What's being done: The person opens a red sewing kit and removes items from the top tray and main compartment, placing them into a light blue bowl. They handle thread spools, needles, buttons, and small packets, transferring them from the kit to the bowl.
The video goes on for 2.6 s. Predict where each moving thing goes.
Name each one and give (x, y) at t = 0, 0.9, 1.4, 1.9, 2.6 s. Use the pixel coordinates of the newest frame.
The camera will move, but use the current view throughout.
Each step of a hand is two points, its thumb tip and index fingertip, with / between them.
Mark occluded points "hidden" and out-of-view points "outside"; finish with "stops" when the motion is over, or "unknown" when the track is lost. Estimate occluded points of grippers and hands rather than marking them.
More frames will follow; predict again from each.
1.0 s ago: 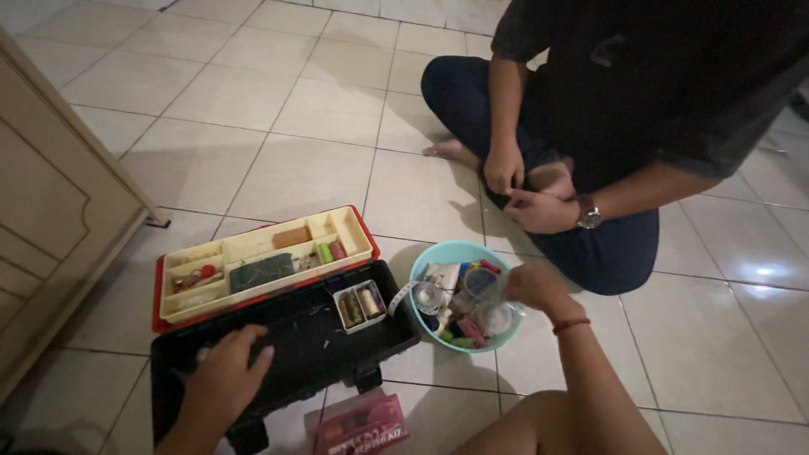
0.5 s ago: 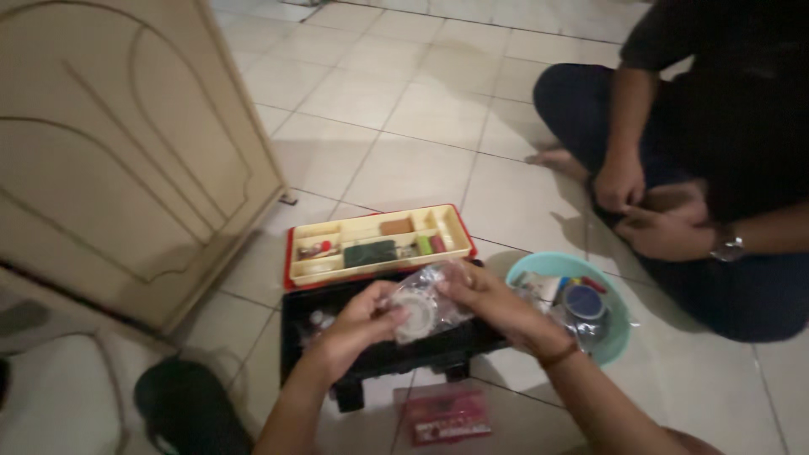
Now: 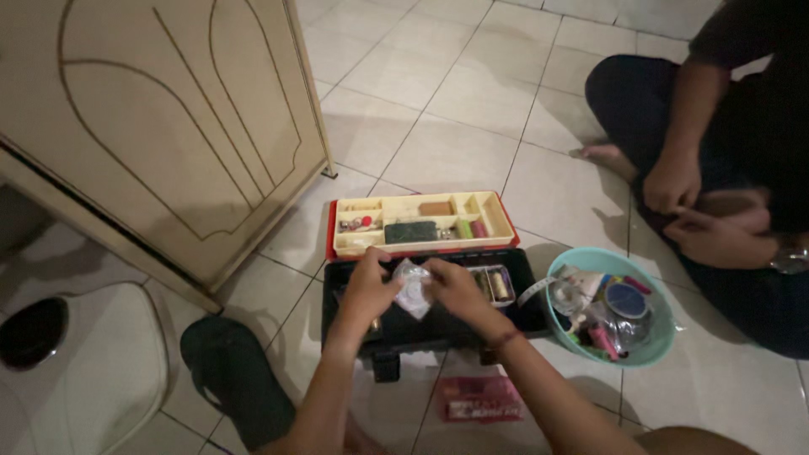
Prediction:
clear plastic packet with white round item: (412, 289) (438, 315) stops
pink rectangular box: (482, 398) (460, 392) (372, 291) (352, 306) (363, 289)
small clear bag of buttons: (366, 289) (376, 296) (389, 294) (403, 292) hidden
left hand: (399, 280)/(388, 263) (414, 321)/(406, 315) (313, 268)/(313, 262) (356, 299)/(359, 297) (443, 299)/(454, 270)
right hand: (419, 284)/(418, 280) (470, 420)/(461, 366) (357, 283)/(386, 257) (367, 296)/(376, 288) (605, 263)/(598, 250)

